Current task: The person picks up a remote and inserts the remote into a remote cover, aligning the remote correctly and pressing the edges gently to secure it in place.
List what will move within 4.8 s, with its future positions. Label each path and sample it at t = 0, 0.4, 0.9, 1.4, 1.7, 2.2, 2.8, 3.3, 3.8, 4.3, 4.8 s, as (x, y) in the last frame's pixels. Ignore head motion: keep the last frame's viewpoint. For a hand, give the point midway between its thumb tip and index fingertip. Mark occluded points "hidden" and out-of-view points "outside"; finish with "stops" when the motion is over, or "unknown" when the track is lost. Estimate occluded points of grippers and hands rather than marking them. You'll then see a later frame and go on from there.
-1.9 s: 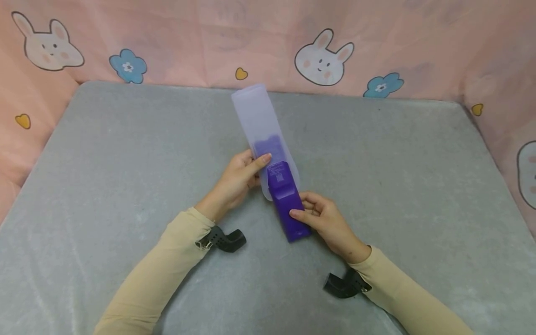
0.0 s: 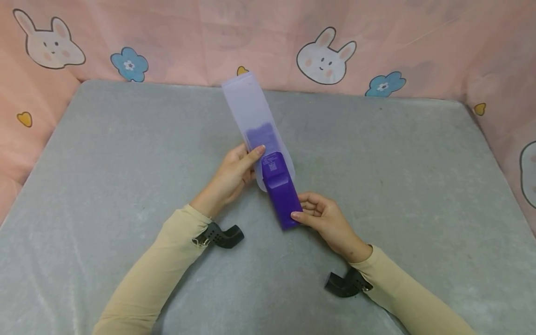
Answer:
translucent silicone remote cover: (257, 131) (260, 134) (262, 136) (264, 137) (265, 138) (266, 140) (267, 141) (262, 135) (264, 136) (267, 139) (270, 142)
left hand: (274, 145) (276, 147) (278, 148) (279, 150) (281, 152) (283, 154) (281, 153) (277, 149) (279, 149) (281, 152) (284, 155)

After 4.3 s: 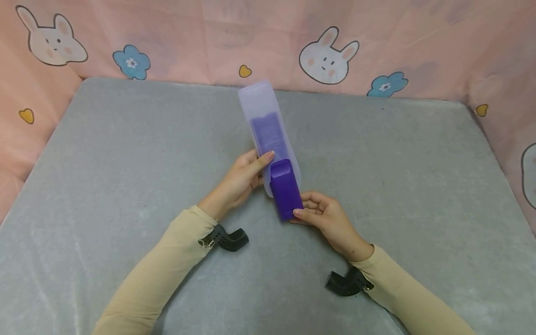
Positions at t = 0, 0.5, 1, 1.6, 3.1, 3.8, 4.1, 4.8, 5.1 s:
purple remote control: (278, 167) (279, 166) (278, 165) (274, 161) (275, 159) stops

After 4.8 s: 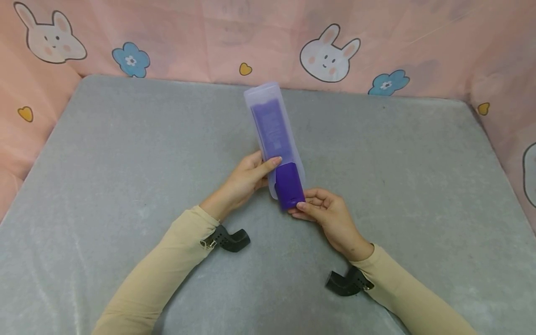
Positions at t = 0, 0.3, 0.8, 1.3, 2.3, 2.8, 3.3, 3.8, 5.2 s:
translucent silicone remote cover: (275, 140) (275, 141) (273, 141) (268, 146) (272, 146) (273, 147) (274, 148) (278, 150) (270, 152)
left hand: (290, 157) (290, 157) (287, 156) (280, 149) (285, 152) (286, 153) (288, 155) (289, 158) (281, 147)

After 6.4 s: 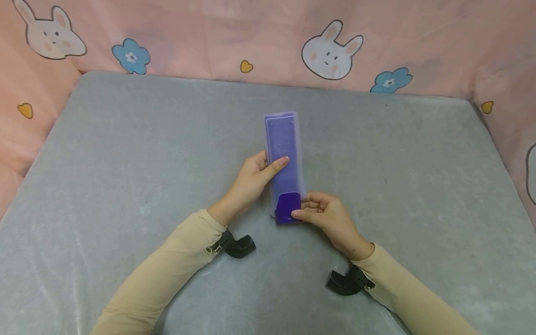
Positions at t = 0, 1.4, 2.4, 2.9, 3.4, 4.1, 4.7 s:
purple remote control: (284, 169) (275, 160) (276, 165) (291, 150) (300, 145) stops
translucent silicone remote cover: (284, 165) (275, 157) (276, 163) (291, 148) (300, 143) stops
left hand: (292, 154) (283, 146) (287, 152) (291, 165) (290, 170) (284, 181) (284, 183)
right hand: (301, 209) (312, 196) (286, 177) (299, 163) (306, 158) stops

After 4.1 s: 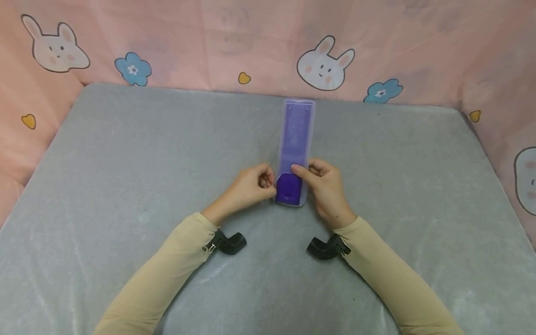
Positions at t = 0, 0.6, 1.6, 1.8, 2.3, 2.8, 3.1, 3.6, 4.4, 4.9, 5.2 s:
purple remote control: (295, 154) (297, 154) (306, 153) (306, 153) (305, 151) (305, 151) (302, 150) (303, 148) (302, 149) (293, 153) (290, 153)
translucent silicone remote cover: (295, 153) (297, 153) (306, 153) (306, 153) (305, 151) (305, 151) (302, 150) (303, 147) (301, 149) (292, 153) (290, 153)
left hand: (281, 188) (281, 189) (286, 190) (287, 190) (290, 189) (289, 187) (286, 187) (284, 195) (286, 180) (294, 175) (296, 175)
right hand: (300, 166) (303, 165) (316, 159) (316, 159) (314, 158) (313, 158) (308, 158) (309, 159) (307, 158) (299, 164) (299, 164)

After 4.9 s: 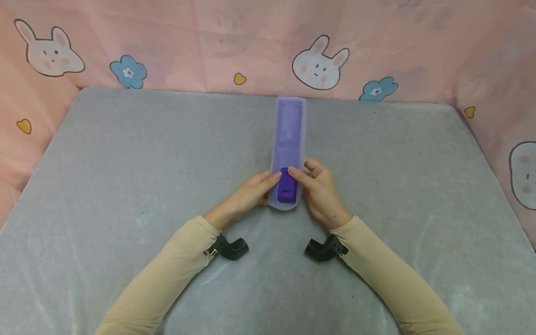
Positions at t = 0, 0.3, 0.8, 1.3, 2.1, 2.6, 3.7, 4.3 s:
purple remote control: (289, 153) (286, 153) (286, 150) (280, 146) (267, 139) (270, 145) (265, 136) (268, 139)
translucent silicone remote cover: (288, 153) (286, 153) (286, 150) (280, 147) (267, 139) (271, 147) (265, 137) (268, 140)
left hand: (290, 174) (292, 174) (294, 175) (289, 170) (280, 162) (281, 166) (277, 158) (278, 160)

